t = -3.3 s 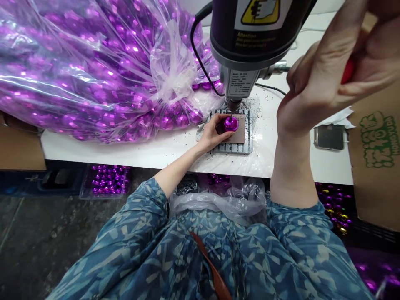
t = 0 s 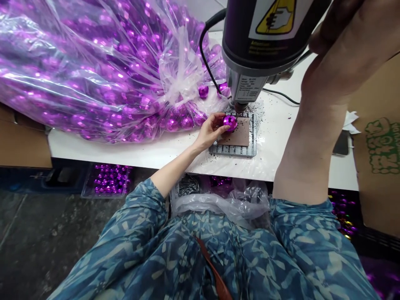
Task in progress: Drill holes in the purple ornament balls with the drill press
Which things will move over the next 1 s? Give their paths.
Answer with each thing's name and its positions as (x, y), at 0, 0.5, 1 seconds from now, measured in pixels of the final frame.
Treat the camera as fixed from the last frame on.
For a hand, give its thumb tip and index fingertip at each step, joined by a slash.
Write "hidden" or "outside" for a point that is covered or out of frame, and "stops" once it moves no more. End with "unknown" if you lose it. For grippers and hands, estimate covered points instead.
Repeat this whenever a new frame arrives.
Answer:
left hand: (228, 127)/(226, 116) (236, 136)/(234, 120) (236, 137)/(233, 120)

